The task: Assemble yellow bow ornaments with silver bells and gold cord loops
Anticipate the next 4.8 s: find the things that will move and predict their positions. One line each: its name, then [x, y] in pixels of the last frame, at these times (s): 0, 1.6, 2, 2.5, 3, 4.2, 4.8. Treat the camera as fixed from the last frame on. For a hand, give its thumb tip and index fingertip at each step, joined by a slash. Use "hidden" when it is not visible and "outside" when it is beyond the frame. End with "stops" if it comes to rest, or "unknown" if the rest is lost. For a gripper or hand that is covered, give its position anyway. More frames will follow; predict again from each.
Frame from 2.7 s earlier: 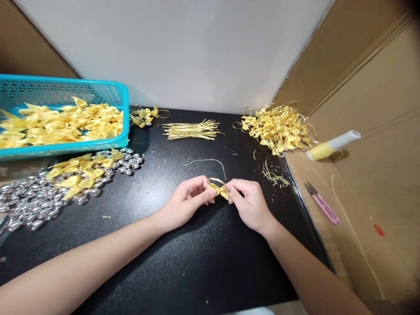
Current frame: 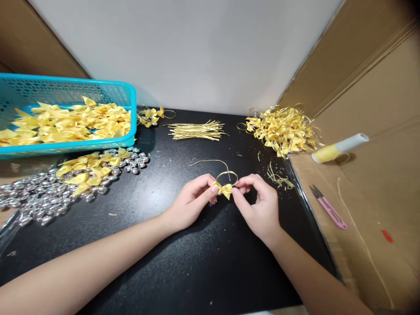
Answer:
yellow bow ornament with bell and gold loop: [224, 189] [224, 189] [223, 191] [224, 192] [226, 192] [228, 195] [231, 197]
pink thread snips: [329, 208] [327, 206] [250, 221] [239, 209] [240, 207] [245, 210] [249, 210]
left hand: [220, 187]/[217, 199] [225, 194]/[225, 183] [223, 195]/[216, 192] [224, 198]/[227, 192] [223, 198]/[231, 186] [220, 203]/[222, 207] [221, 203]/[224, 210]
right hand: [235, 188]/[236, 191] [317, 200]/[322, 209] [243, 217]/[251, 214] [235, 212]/[233, 209] [236, 208]/[233, 210] [238, 207]/[236, 211] [239, 207]/[240, 213]

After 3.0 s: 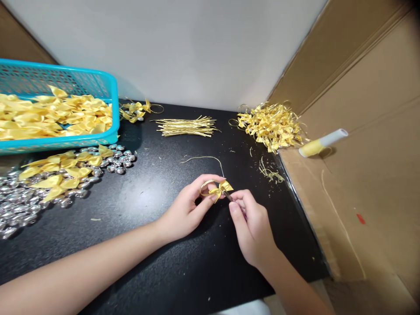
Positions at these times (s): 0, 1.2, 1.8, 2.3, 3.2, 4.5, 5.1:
yellow bow ornament with bell and gold loop: [220, 189] [222, 191] [225, 193] [224, 194] [220, 196] stops
pink thread snips: [235, 203] [240, 205] [244, 205] [311, 185] [311, 191] stops
left hand: [217, 195]/[225, 182] [215, 200]/[216, 204] [215, 200]/[218, 206] [219, 201]/[216, 201] [218, 199]/[214, 200] [220, 194]/[214, 189] [216, 189]/[214, 191]
right hand: [231, 204]/[228, 206] [232, 202]/[230, 207] [234, 203]/[235, 209] [303, 181]/[308, 184] [222, 187]/[221, 194] [238, 187]/[239, 195] [238, 209]/[230, 214]

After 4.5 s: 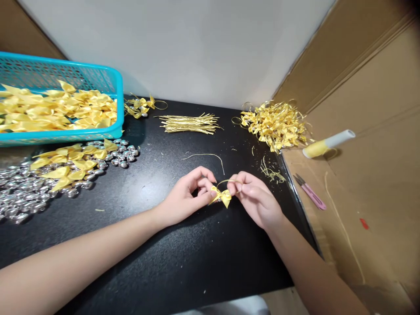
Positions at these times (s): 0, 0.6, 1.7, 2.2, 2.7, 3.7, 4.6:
yellow bow ornament with bell and gold loop: [221, 195] [218, 196] [219, 193] [218, 185] [219, 188] stops
left hand: [220, 192]/[213, 186] [215, 187]/[213, 189] [217, 187]/[214, 183] [216, 183]/[211, 187] [216, 184]/[212, 188] [214, 176]/[209, 189] [218, 191]/[212, 192]
right hand: [237, 185]/[238, 193] [236, 207]/[227, 212] [228, 191]/[227, 203] [218, 192]/[223, 202] [223, 189]/[226, 204] [228, 179]/[226, 194] [228, 183]/[223, 185]

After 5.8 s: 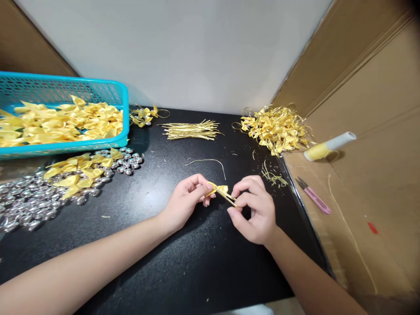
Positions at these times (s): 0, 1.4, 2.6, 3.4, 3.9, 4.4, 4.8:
yellow bow ornament with bell and gold loop: [219, 191] [232, 197] [230, 205] [225, 202] [223, 196] [265, 195] [272, 194]
left hand: [215, 185]/[208, 192] [226, 207]/[226, 188] [225, 206]/[223, 206] [216, 201]/[219, 201] [219, 196]/[218, 189] [212, 197]/[216, 189] [213, 197]/[217, 192]
right hand: [232, 207]/[240, 217] [245, 172]/[246, 180] [242, 178]/[242, 187] [231, 197]/[229, 197] [230, 197]/[225, 199] [270, 184]/[261, 190] [281, 186]/[258, 182]

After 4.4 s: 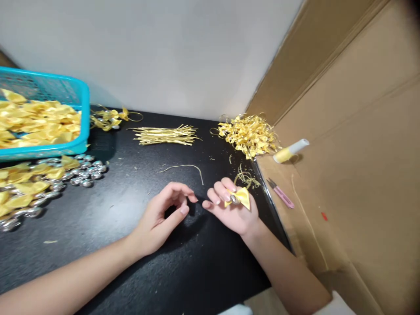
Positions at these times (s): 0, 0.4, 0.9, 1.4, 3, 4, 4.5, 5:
thin gold cord: [186, 165] [186, 165] [186, 165] [186, 165] hidden [173, 175] [176, 179] [180, 184]
left hand: [188, 204]/[192, 196] [190, 204]/[193, 199] [191, 203]/[193, 199] [193, 203]/[195, 202] [196, 236]/[200, 237] [181, 175]/[187, 177] [194, 191]/[192, 197] [179, 174]/[184, 180]
right hand: [240, 188]/[234, 194] [249, 189]/[233, 186] [227, 185]/[226, 179] [249, 134]/[250, 132] unknown

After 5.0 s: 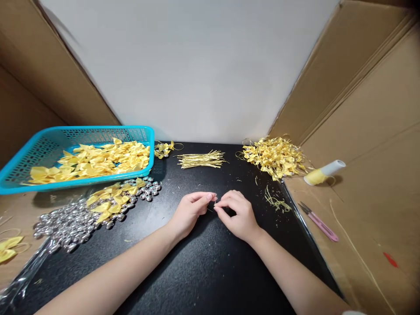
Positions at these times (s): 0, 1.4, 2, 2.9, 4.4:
left hand: [213, 194]/[216, 199] [215, 203]/[214, 212] [211, 206]/[208, 214] [214, 212]/[208, 222] [218, 201]/[215, 199]
right hand: [218, 205]/[217, 211] [218, 207]/[215, 204] [217, 204]/[219, 208] [217, 203]/[219, 210] [220, 197]/[219, 202]

